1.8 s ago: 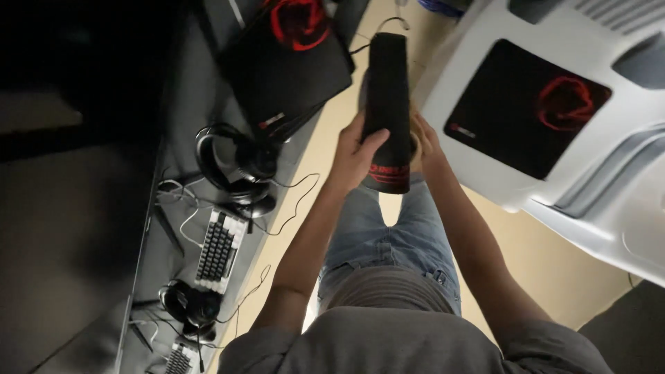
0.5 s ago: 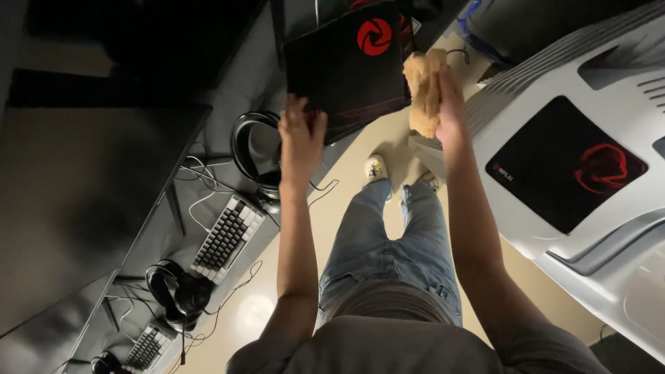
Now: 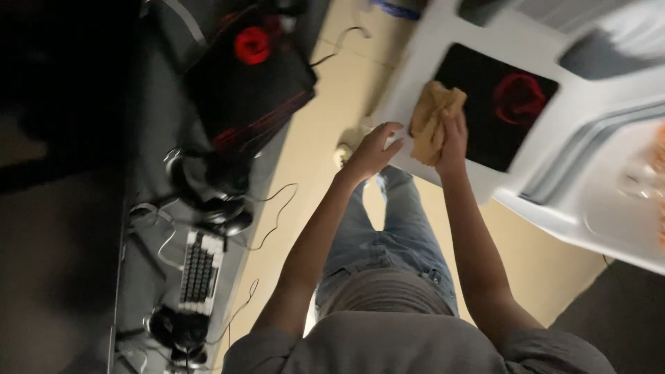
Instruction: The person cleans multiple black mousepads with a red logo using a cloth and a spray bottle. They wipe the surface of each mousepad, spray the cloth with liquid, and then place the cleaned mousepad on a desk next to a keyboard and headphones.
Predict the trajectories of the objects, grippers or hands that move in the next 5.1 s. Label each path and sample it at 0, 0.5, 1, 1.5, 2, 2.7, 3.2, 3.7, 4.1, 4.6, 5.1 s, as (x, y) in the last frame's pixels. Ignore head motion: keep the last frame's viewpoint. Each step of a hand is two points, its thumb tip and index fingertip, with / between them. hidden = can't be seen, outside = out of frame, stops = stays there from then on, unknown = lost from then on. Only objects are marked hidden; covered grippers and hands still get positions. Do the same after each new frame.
black mousepad with red dragon logo: (492, 106) (492, 106) (492, 106) (492, 106) (492, 106) (492, 106) (483, 113) (409, 137) (356, 156) (338, 153) (288, 32)
tan cleaning cloth: (434, 121) (452, 94) (443, 99) (521, 55) (497, 126) (523, 64) (503, 121) (439, 191) (423, 162) (401, 155) (421, 179)
left hand: (402, 141)/(399, 125) (417, 103)/(409, 90) (407, 97)/(406, 86) (419, 99)/(416, 82) (426, 91)/(420, 87) (421, 102)/(413, 92) (453, 123)/(451, 109) (403, 175)/(399, 159) (332, 205)/(330, 201) (317, 199)/(308, 190) (407, 171)/(406, 140)
right hand: (448, 113)/(436, 103) (419, 110)/(430, 80) (423, 107)/(440, 83) (488, 64)/(504, 30) (466, 120)/(494, 94) (492, 68)/(510, 40) (491, 126)/(506, 98) (435, 157)/(412, 153) (416, 155)/(411, 149) (405, 149)/(402, 142) (450, 178)/(428, 158)

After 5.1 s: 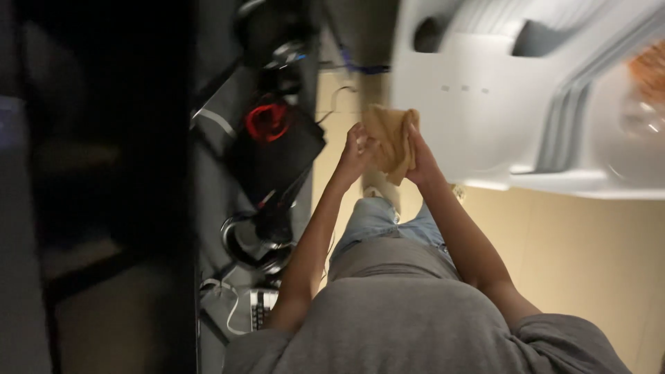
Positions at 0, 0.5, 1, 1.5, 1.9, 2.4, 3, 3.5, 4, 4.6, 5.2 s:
tan cleaning cloth: (391, 141) (512, 81) (568, 45) (558, 29) (564, 21) (542, 26) outside outside outside (575, 0) (537, 1)
clear spray bottle with black trigger: (644, 112) (644, 112) (644, 112) outside outside outside outside outside outside outside outside
left hand: (378, 143)/(366, 123) (504, 78)/(502, 72) (574, 41)/(567, 43) (563, 22)/(554, 25) (564, 12)/(555, 21) (540, 6)/(533, 8) outside outside outside outside/(537, 20) outside
right hand: (410, 126)/(387, 123) (525, 84)/(541, 55) (616, 55)/(653, 42) (628, 22)/(662, 2) outside (614, 13)/outside (585, 47)/(583, 31) (562, 57)/(561, 46) (593, 36)/(595, 6) (578, 42)/(580, 7) (595, 37)/(591, 29)

